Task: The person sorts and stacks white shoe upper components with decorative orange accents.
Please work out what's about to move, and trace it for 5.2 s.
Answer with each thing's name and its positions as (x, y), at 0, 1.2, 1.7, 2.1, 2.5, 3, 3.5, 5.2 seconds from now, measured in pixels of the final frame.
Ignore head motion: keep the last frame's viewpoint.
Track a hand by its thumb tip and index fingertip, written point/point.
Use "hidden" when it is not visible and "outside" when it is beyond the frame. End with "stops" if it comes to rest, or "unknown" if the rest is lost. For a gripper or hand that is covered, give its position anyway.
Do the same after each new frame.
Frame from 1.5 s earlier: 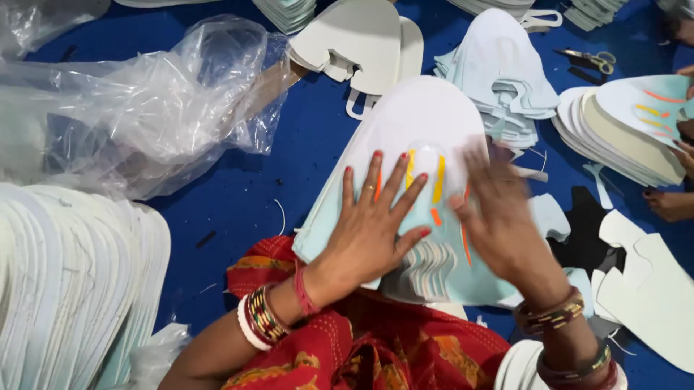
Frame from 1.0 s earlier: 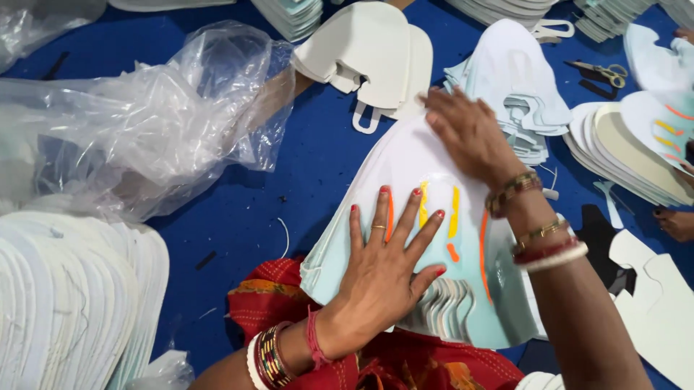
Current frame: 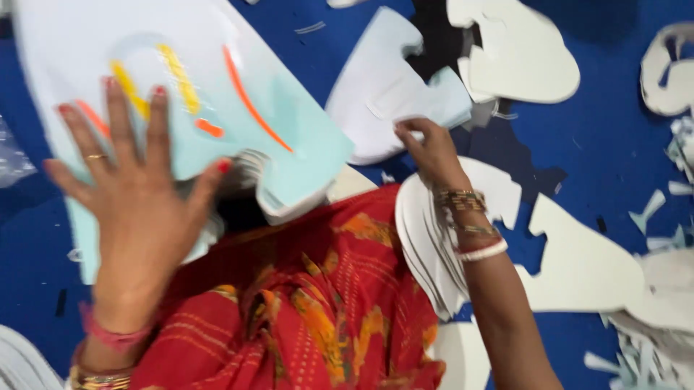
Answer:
cream shoe lining piece: (483, 211) hidden (106, 118) (96, 124) stops
white shoe upper with orange stripes: (388, 92) (388, 92) (388, 92) (388, 92) (388, 92) (358, 98) (342, 99) hidden
left hand: (229, 174)/(165, 97) (200, 177)/(108, 99) (83, 182)/(2, 114) (97, 224)/outside (364, 272)/(378, 258) (352, 207)/(355, 196) (349, 193)/(339, 172) (345, 206)/(348, 171)

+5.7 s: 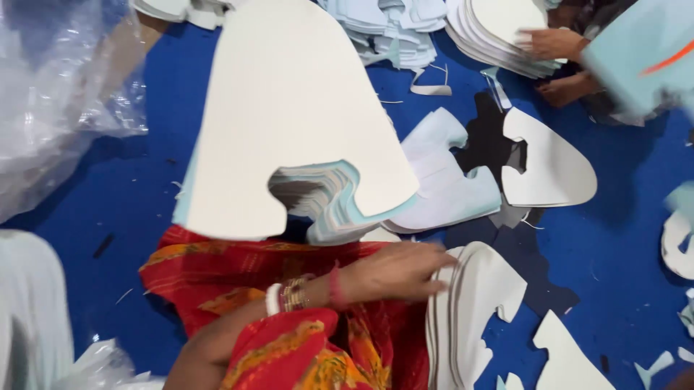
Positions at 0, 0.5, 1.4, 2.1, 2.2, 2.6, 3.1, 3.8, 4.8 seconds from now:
white shoe upper with orange stripes: hidden (490, 162) (290, 155) (298, 156) (300, 156) (304, 156) (309, 156) (308, 148) (298, 137)
left hand: (440, 273)/(451, 252) (363, 186)/(363, 147) (256, 196)/(213, 115) (265, 196)/(222, 117) (266, 196)/(225, 118) (269, 195)/(227, 118) (270, 195)/(226, 118) (261, 216)/(195, 124) (187, 208)/(219, 194)

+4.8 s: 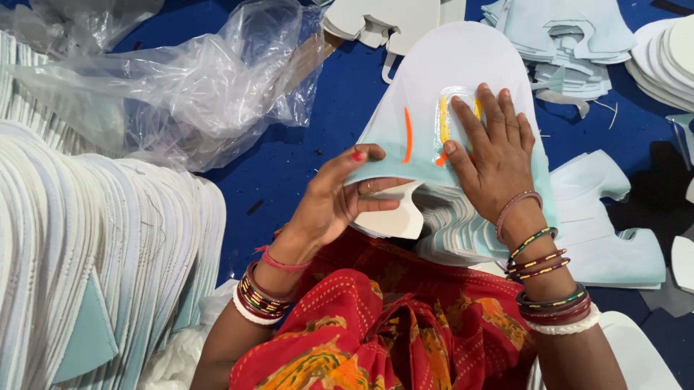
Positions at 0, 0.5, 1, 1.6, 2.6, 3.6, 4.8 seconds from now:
stack of white and mint shoe uppers: (450, 163) (450, 163) (450, 163) (450, 163) (450, 163) (442, 158) (328, 84)
white shoe upper with orange stripes: (455, 125) (455, 132) (453, 134) (443, 133) (443, 133) (450, 134) (258, 43)
left hand: (364, 156)/(383, 156) (390, 211)/(378, 191) (394, 214)/(377, 191) (441, 157)/(429, 107) (447, 183)/(381, 100) (374, 135)/(359, 123) (218, 131)/(233, 116)
right hand: (451, 145)/(457, 103) (449, 149)/(456, 107) (448, 149)/(454, 107) (446, 149)/(454, 104) (479, 7)/outside (564, 150)/(514, 162) unknown

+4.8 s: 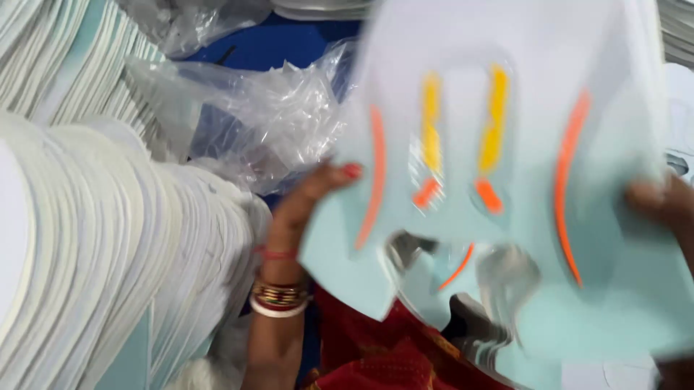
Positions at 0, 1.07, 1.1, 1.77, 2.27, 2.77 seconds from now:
stack of white and mint shoe uppers: (488, 173) (386, 102) (356, 117) stops
white shoe upper with orange stripes: (472, 146) (409, 84) (367, 103) stops
cream shoe lining piece: outside outside outside outside (557, 261) (525, 256)
left hand: (356, 182)/(369, 167) (378, 154)/(360, 116) (391, 162)/(377, 124) (543, 290)/(570, 256) (500, 246)/(495, 227) (480, 252)/(455, 210)

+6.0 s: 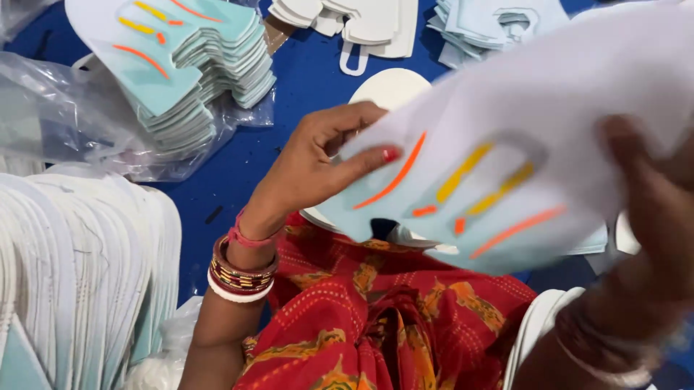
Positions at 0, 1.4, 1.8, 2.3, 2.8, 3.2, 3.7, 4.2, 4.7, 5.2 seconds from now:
white shoe upper with orange stripes: (504, 163) (391, 145) (389, 145) (390, 145) (387, 145) (384, 145) (395, 143) stops
left hand: (396, 165)/(403, 137) (344, 160)/(331, 120) (344, 160)/(330, 121) (344, 160)/(329, 123) (344, 162)/(328, 123) (342, 162)/(327, 123) (336, 194)/(336, 156) (335, 196)/(330, 176) (387, 164)/(372, 114) (401, 175)/(362, 109)
right hand: (664, 131)/(646, 74) (437, 178)/(446, 163) (434, 180)/(448, 164) (432, 181)/(448, 166) (427, 182)/(453, 158) (479, 187)/(487, 180) (404, 158)/(422, 126) (402, 159)/(420, 126) (379, 159)/(389, 124) (389, 92)/(397, 65)

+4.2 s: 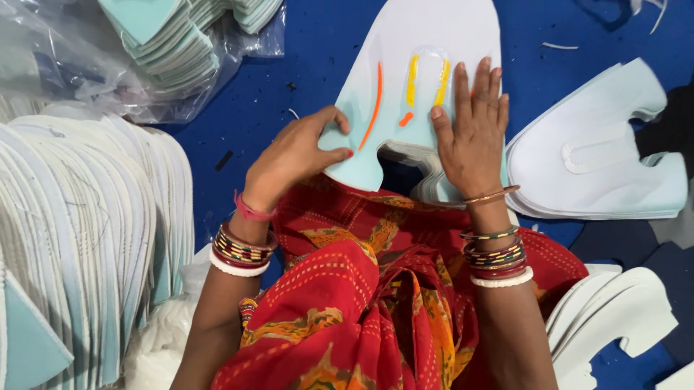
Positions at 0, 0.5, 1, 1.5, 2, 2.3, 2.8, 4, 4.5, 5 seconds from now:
cream shoe lining piece: (623, 314) (623, 314) (623, 314) (623, 314) (623, 314) (623, 314) (630, 309) (420, 77) (394, 65) (394, 65)
left hand: (351, 156)/(345, 131) (416, 116)/(400, 49) (433, 130)/(387, 42) (440, 143)/(396, 49) (436, 145)/(396, 50) (443, 123)/(408, 46) (451, 202)/(460, 154) (348, 70)/(336, 25) (464, 245)/(475, 240) (475, 219)/(482, 209)
right hand: (436, 109)/(463, 66) (406, 111)/(422, 63) (425, 17)/outside (479, 32)/(535, 0) (615, 306)/(651, 296) (581, 333)/(605, 315) (615, 310)/(617, 313) (491, 119)/(504, 104) (498, 161)/(508, 160) (506, 153)/(511, 157)

